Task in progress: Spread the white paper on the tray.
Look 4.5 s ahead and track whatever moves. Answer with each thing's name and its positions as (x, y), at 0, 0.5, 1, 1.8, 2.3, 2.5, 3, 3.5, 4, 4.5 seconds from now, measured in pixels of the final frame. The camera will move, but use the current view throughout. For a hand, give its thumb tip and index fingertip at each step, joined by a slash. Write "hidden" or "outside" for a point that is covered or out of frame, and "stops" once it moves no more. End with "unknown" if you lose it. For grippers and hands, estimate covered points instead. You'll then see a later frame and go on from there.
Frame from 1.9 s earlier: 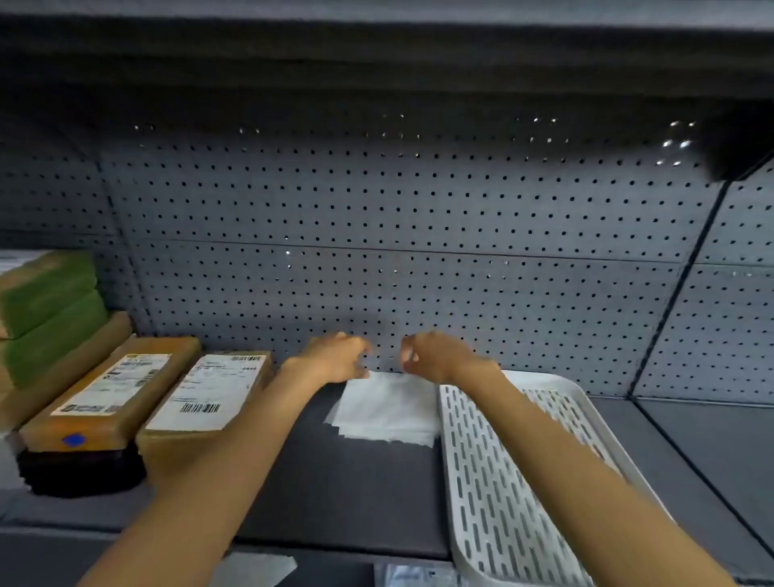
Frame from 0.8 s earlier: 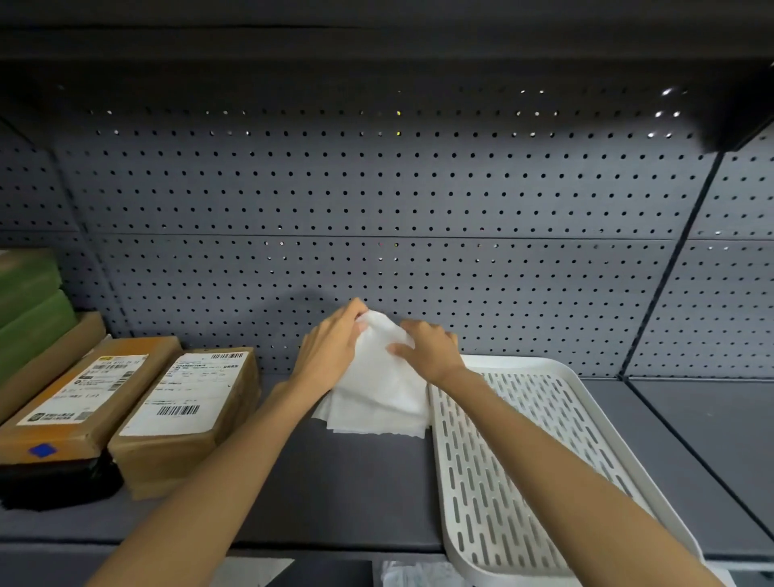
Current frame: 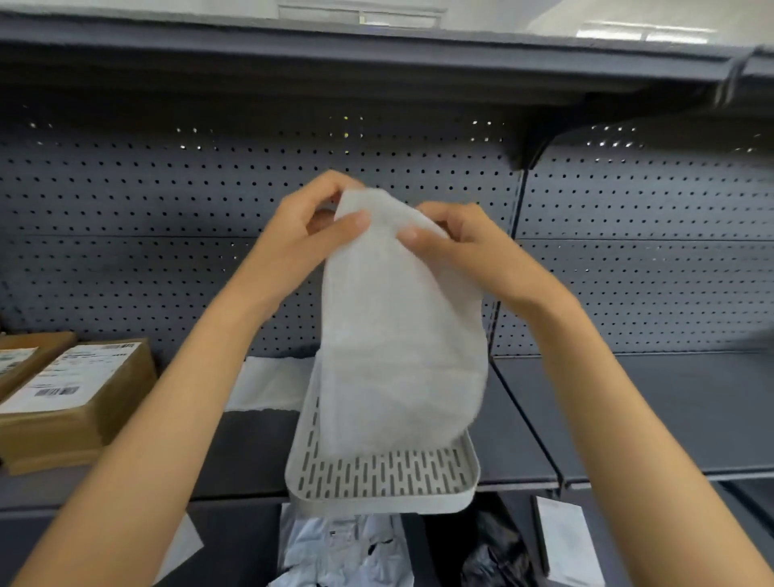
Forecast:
white paper sheet: (397, 333) (470, 369) (427, 333) (378, 350) (370, 323) (375, 336) (430, 294) (388, 431) (385, 425) (389, 424)
left hand: (369, 217)/(372, 213) (438, 272)/(404, 295) (370, 253)/(360, 266) (427, 273)/(393, 283) (324, 173)/(328, 207) (348, 231)/(346, 226) (292, 170)/(311, 188) (323, 333)/(309, 343) (317, 333)/(323, 336) (342, 342)/(348, 328)
right hand: (402, 229)/(412, 253) (448, 271)/(450, 286) (515, 232)/(520, 243) (408, 256)/(405, 221) (453, 282)/(446, 296) (457, 249)/(456, 248) (478, 203)/(479, 214) (439, 342)/(443, 335) (444, 336)/(438, 329) (422, 347)/(433, 321)

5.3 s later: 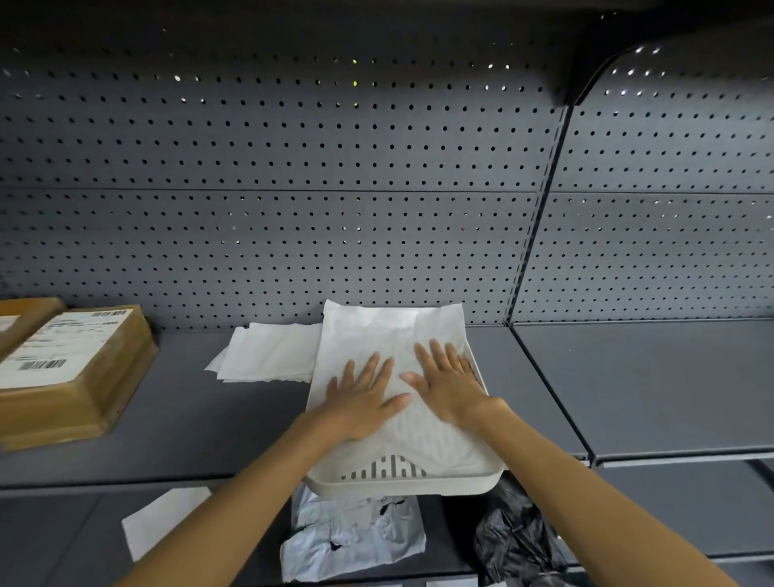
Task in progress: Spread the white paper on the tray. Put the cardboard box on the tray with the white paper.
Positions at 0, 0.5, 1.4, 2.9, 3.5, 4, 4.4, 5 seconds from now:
white paper sheet: (397, 385) (397, 386) (415, 388) stops
taped brown cardboard box with white label: (70, 373) (70, 373) (70, 373) (56, 294) (30, 293) (26, 316) (81, 324) (326, 308)
left hand: (408, 397)/(391, 357) (409, 412)/(389, 366) (93, 321)/(118, 320) outside outside outside (65, 331)/(37, 287) (312, 305)/(307, 261)
right hand: (407, 372)/(420, 341) (398, 366)/(415, 338) (174, 292)/(148, 321) (28, 281)/(92, 249) (23, 290)/(89, 262) (4, 329)/(81, 279) (82, 335)/(154, 287) (376, 301)/(389, 274)

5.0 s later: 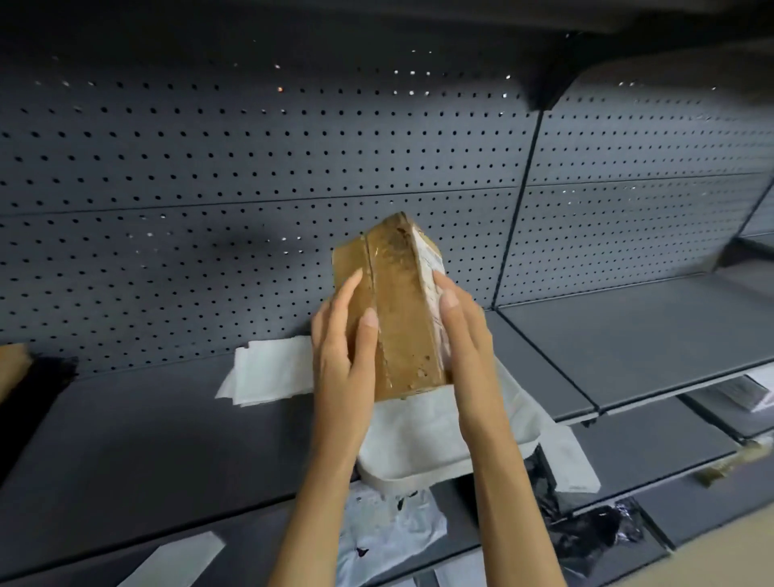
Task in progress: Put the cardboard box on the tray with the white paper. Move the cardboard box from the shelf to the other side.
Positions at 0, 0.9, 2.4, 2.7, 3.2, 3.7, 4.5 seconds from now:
taped brown cardboard box with white label: (393, 309) (426, 365) (409, 356) stops
orange-taped box with black parcel: (18, 387) (18, 387) (18, 387) (7, 418) (37, 411) (45, 387) (246, 349)
left hand: (370, 309)/(356, 267) (428, 337)/(404, 338) outside outside outside outside (39, 444)/(83, 386)
right hand: (443, 296)/(436, 270) (438, 350)/(429, 328) outside outside outside/(1, 377) outside (148, 414)/(205, 339)

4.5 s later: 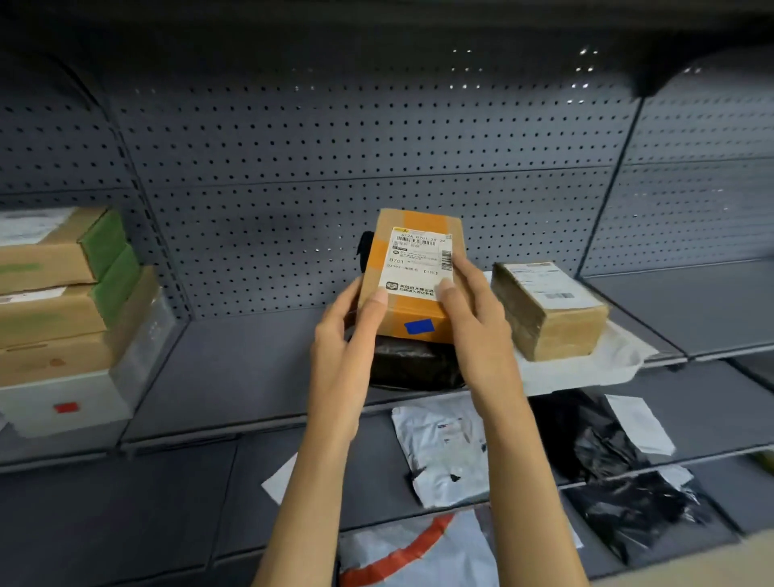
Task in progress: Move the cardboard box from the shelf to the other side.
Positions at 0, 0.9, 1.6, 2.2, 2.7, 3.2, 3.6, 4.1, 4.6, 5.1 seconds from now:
orange-taped box with black parcel: (414, 281) outside outside (771, 274) (760, 273) outside outside outside stops
left hand: (383, 290)/(381, 269) outside outside outside outside/(771, 275) outside outside outside outside (711, 337)/(738, 323)
right hand: (443, 276)/(448, 246) outside outside outside outside outside outside outside outside (765, 280)/outside

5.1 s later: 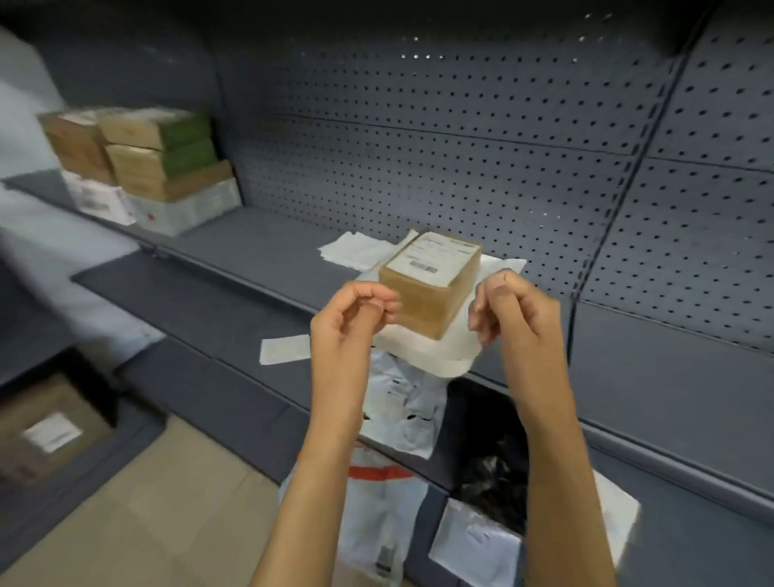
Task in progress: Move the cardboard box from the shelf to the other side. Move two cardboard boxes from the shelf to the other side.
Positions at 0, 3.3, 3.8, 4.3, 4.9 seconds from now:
pair of green-edged cardboard boxes: (160, 145) (124, 116) (154, 154) (237, 287) (756, 468)
left hand: (373, 306)/(397, 302) (142, 135)/(145, 125) (185, 167)/(181, 158) (280, 264)/(272, 262) (654, 368)/(656, 370)
right hand: (488, 286)/(475, 318) (175, 123)/(203, 118) (196, 158)/(254, 153) (281, 350)/(371, 337) outside

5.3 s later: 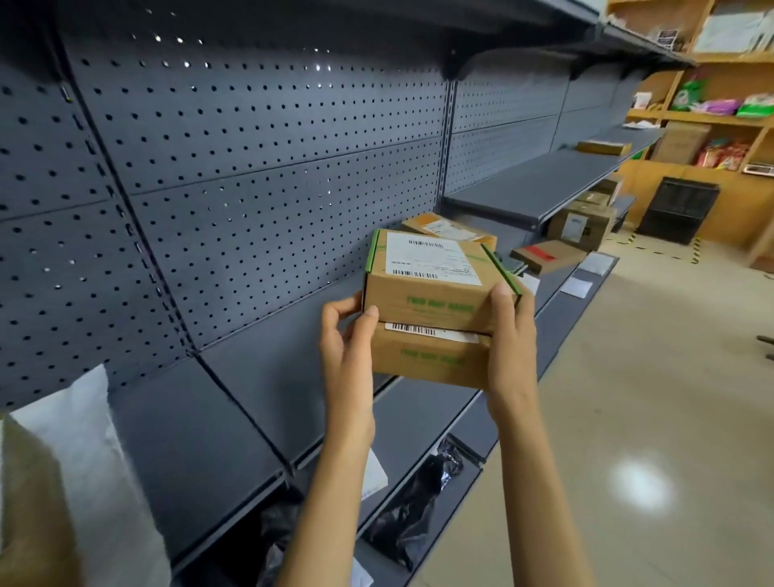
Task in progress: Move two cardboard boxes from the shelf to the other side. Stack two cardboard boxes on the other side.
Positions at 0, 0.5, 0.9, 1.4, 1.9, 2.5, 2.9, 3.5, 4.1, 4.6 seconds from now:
pair of green-edged cardboard boxes: (435, 305) (403, 268) (422, 273) (432, 262) (435, 262) hidden hidden hidden hidden hidden
left hand: (370, 312)/(370, 308) (351, 284)/(354, 282) (387, 283)/(371, 281) (425, 264)/(389, 270) (374, 317)/(381, 304) outside unknown
right hand: (504, 283)/(502, 269) (433, 244)/(426, 232) (440, 253)/(430, 243) (447, 255)/(434, 236) (418, 266)/(401, 263) outside unknown

